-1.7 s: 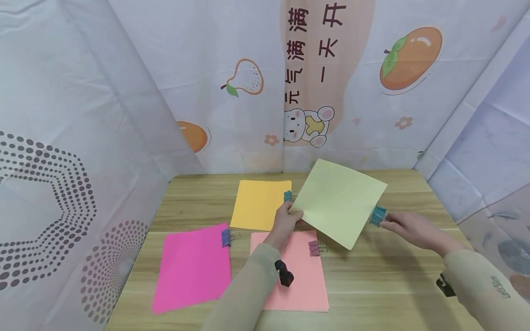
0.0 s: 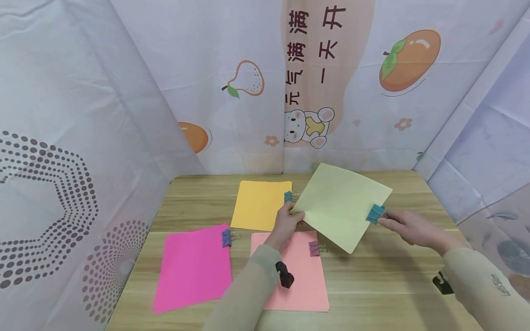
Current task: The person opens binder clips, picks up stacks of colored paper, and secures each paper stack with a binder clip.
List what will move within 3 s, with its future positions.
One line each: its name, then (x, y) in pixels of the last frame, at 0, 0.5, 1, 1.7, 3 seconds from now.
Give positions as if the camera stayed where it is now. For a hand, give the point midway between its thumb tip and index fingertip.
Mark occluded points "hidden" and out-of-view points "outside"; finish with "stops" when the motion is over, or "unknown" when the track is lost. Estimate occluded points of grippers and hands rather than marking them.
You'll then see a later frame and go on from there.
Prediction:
pale yellow paper stack: (342, 207) (343, 206) (341, 205) (335, 201) (327, 205)
teal binder clip: (375, 213) (374, 211) (373, 208) (366, 201) (348, 196)
left hand: (303, 212) (304, 212) (304, 213) (301, 216) (310, 222)
right hand: (384, 226) (383, 223) (377, 218) (372, 207) (372, 212)

